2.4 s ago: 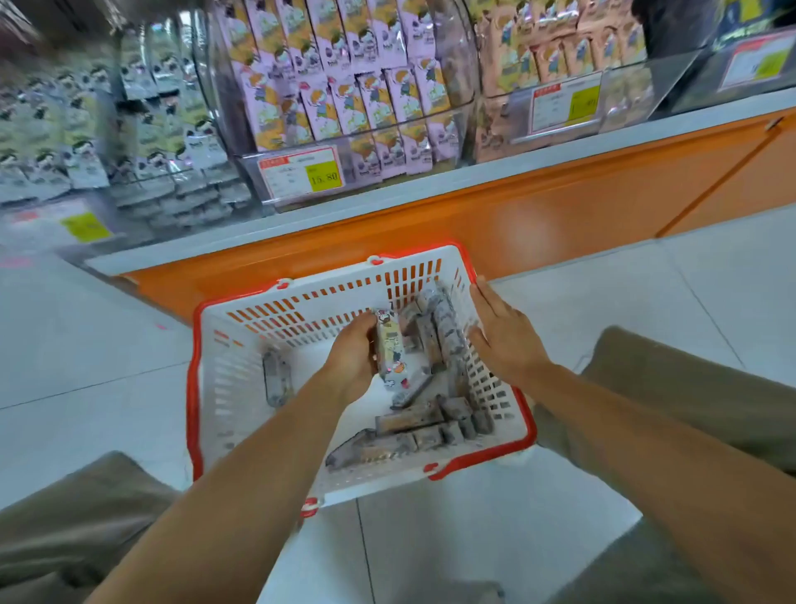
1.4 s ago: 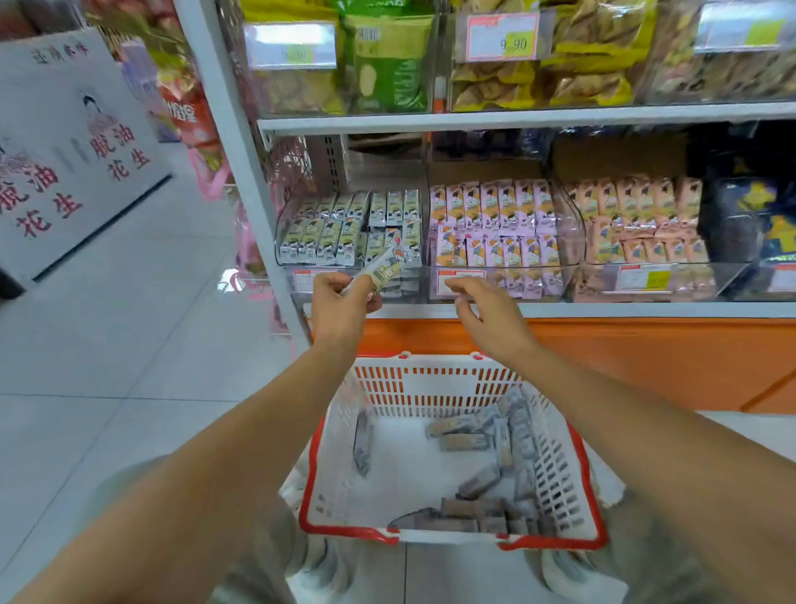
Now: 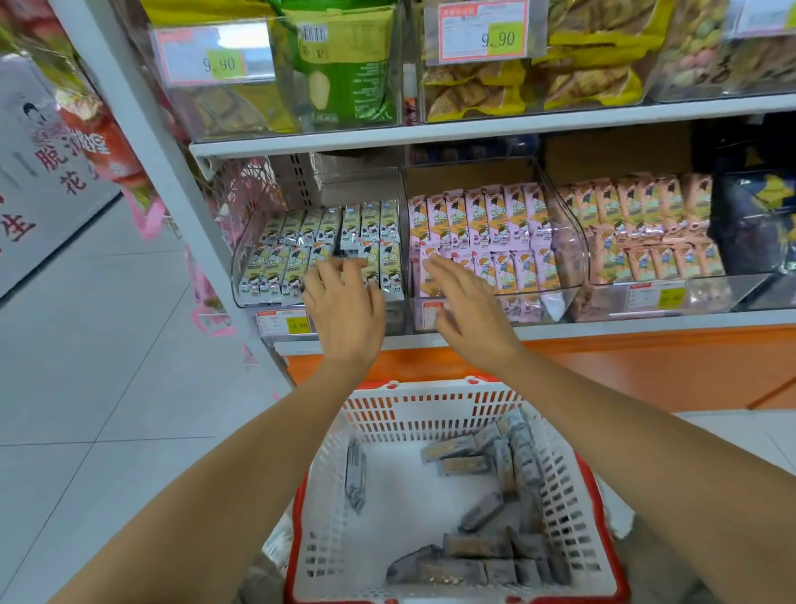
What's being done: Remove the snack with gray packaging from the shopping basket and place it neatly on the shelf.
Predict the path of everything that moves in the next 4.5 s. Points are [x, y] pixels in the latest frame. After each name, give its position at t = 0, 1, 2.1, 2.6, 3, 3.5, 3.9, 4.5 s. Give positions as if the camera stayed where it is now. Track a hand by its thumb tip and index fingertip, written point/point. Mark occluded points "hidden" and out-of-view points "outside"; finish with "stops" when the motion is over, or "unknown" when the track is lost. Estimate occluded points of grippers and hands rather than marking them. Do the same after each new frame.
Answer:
gray-green wrapped snack bar: hidden hidden [422, 406] [332, 284] [348, 267] stops
left hand: [366, 282]/[357, 269] [543, 533]/[548, 522] [426, 437]/[414, 418] [332, 289]/[327, 286] [339, 259]/[342, 273] [344, 267]/[330, 255] [331, 283]/[323, 260] [348, 496]/[320, 462]
right hand: [439, 305]/[426, 259] [555, 475]/[564, 433] [497, 410]/[495, 365] [389, 299]/[378, 253] [369, 294]/[368, 255] [371, 297]/[367, 256] [381, 301]/[370, 261] [461, 519]/[463, 503]

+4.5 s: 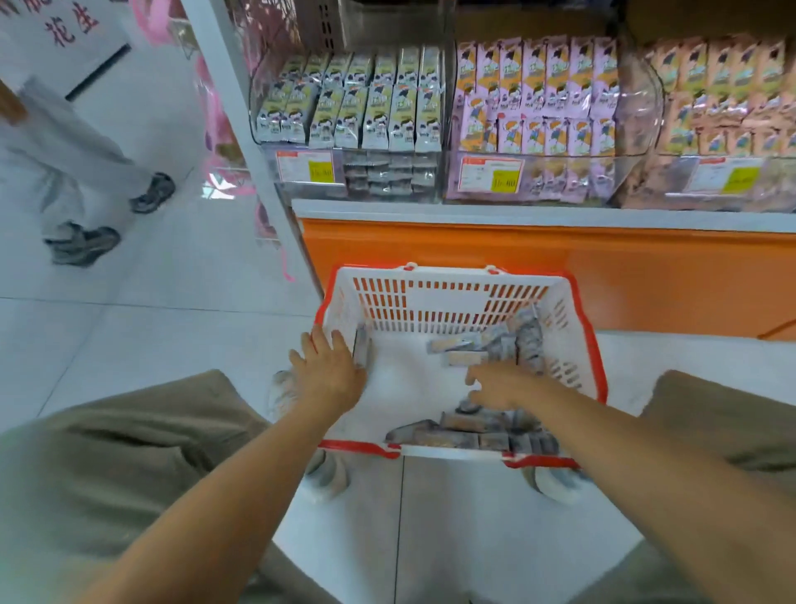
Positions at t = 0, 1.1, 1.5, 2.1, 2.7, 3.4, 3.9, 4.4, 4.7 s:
gray-green wrapped snack bar: hidden [469, 395] [420, 356] [397, 351] [364, 252] [294, 87] [272, 88] stops
left hand: [360, 358]/[333, 326] [383, 385]/[371, 347] [425, 380]/[419, 375] [390, 351]/[386, 347] [329, 223]/[343, 240] [288, 168]/[240, 114] [286, 174]/[243, 115] [334, 270]/[310, 233] [390, 398]/[376, 388]
right hand: [466, 390]/[468, 380] [471, 374]/[478, 383] [437, 324]/[430, 354] [424, 360]/[420, 340] [373, 274]/[369, 242] [294, 111]/[287, 68] [279, 132]/[273, 74] [387, 232]/[371, 225] [470, 391]/[468, 385]

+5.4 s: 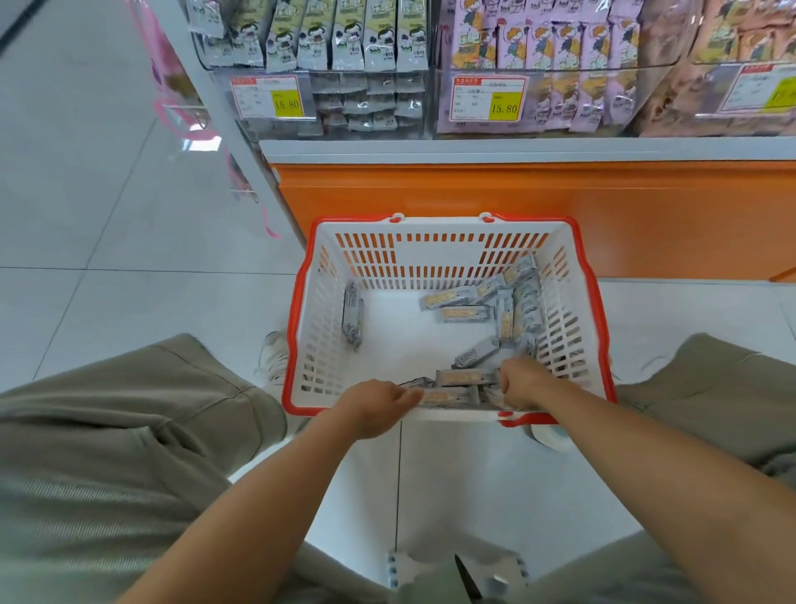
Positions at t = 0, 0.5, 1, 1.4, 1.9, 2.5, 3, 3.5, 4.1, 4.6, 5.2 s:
gray-green wrapped snack bar: hidden [454, 350] [398, 225] [382, 137] [367, 28] [399, 4] outside outside outside stops
left hand: [421, 389]/[409, 404] [405, 397]/[415, 357] [404, 250]/[393, 240] [377, 184]/[354, 143] outside/[356, 4] outside outside/[379, 2] outside outside [486, 211]/[496, 201] [533, 278]/[526, 241]
right hand: [505, 395]/[506, 395] [465, 331]/[464, 333] [417, 179]/[408, 196] [394, 100]/[401, 97] outside/[413, 13] [455, 39]/outside [456, 37]/outside outside outside [572, 187]/[562, 162] [562, 293]/[583, 247]

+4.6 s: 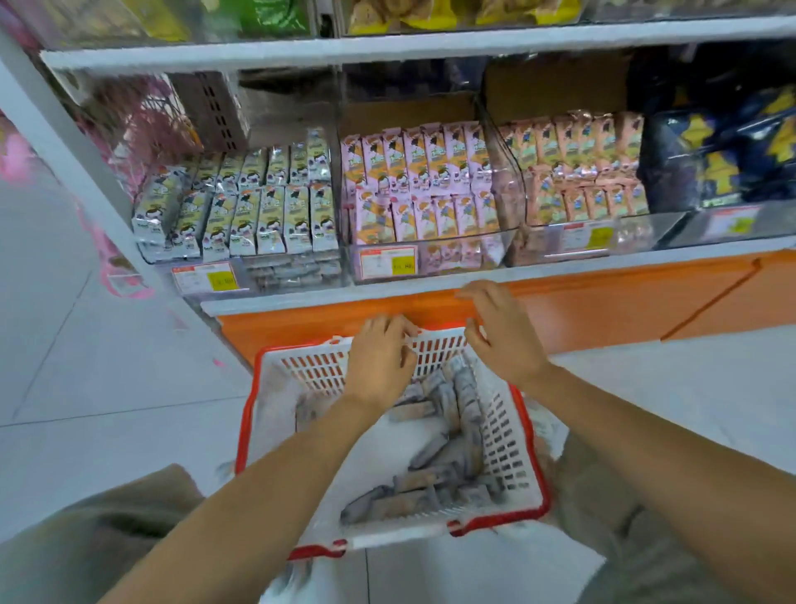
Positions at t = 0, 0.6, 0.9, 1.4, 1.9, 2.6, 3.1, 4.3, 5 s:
gray-green wrapped snack bar: hidden hidden hidden [443, 382] [419, 384] [287, 288] [287, 183] [298, 158] [298, 158]
left hand: [405, 345]/[412, 334] [464, 379]/[453, 345] [458, 382]/[464, 348] [430, 375]/[426, 368] [398, 389]/[403, 375] [293, 288]/[292, 304] [288, 170]/[277, 192] [290, 178]/[276, 149] [430, 440]/[433, 437]
right hand: [469, 318]/[459, 297] [490, 391]/[499, 348] [488, 391]/[494, 352] [492, 394]/[494, 355] [439, 391]/[433, 368] [371, 274]/[353, 248] [351, 196]/[346, 156] [334, 176]/[330, 148] [490, 389]/[489, 353]

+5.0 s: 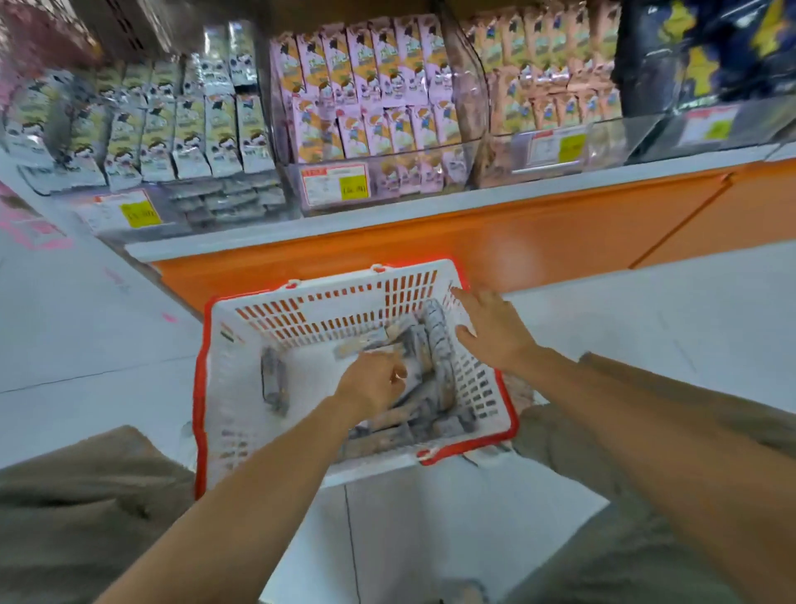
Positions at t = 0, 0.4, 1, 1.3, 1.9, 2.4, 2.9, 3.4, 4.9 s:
gray-green wrapped snack bar: hidden hidden [435, 391] [399, 369] [241, 190] [157, 72] [186, 62] stops
left hand: [398, 377]/[401, 374] [442, 419]/[455, 407] [431, 405]/[418, 407] [393, 374]/[383, 363] [258, 224]/[238, 224] [159, 73]/[170, 117] [178, 44]/[185, 94] [200, 80]/[175, 63] [417, 427]/[425, 409]
right hand: [457, 322]/[456, 286] [463, 349]/[463, 311] [463, 351]/[461, 322] [463, 349]/[462, 314] [333, 214]/[309, 181] [266, 105]/[248, 54] [212, 83]/[205, 26] [220, 76]/[209, 33] [456, 357]/[452, 326]

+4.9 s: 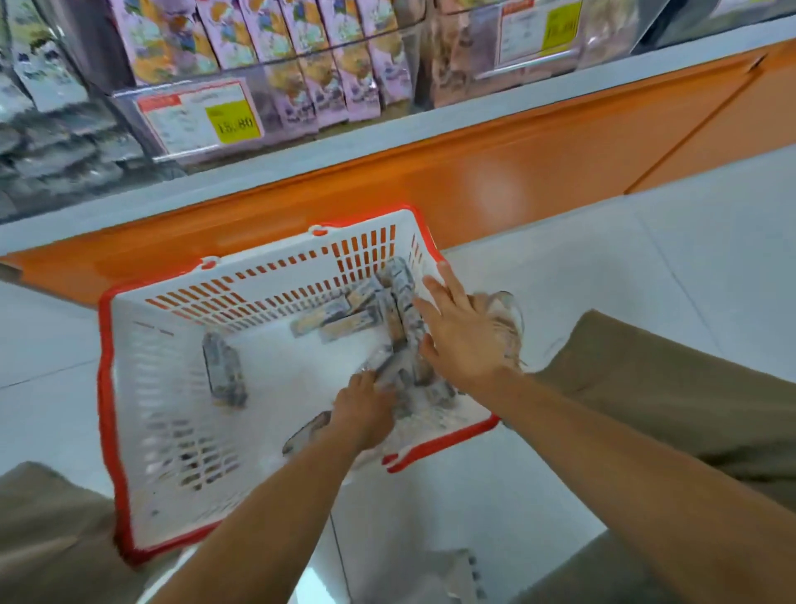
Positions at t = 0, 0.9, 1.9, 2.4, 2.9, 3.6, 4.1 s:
gray-green wrapped snack bar: hidden hidden [412, 347] [347, 347] [109, 274] outside outside
left hand: [389, 408]/[398, 385] [364, 380]/[366, 367] [418, 357]/[400, 355] [339, 341]/[323, 341] [73, 285]/[82, 298] outside outside
right hand: [424, 331]/[417, 293] [426, 330]/[415, 295] [428, 336]/[419, 313] [427, 341]/[415, 308] [251, 241]/[214, 199] outside outside

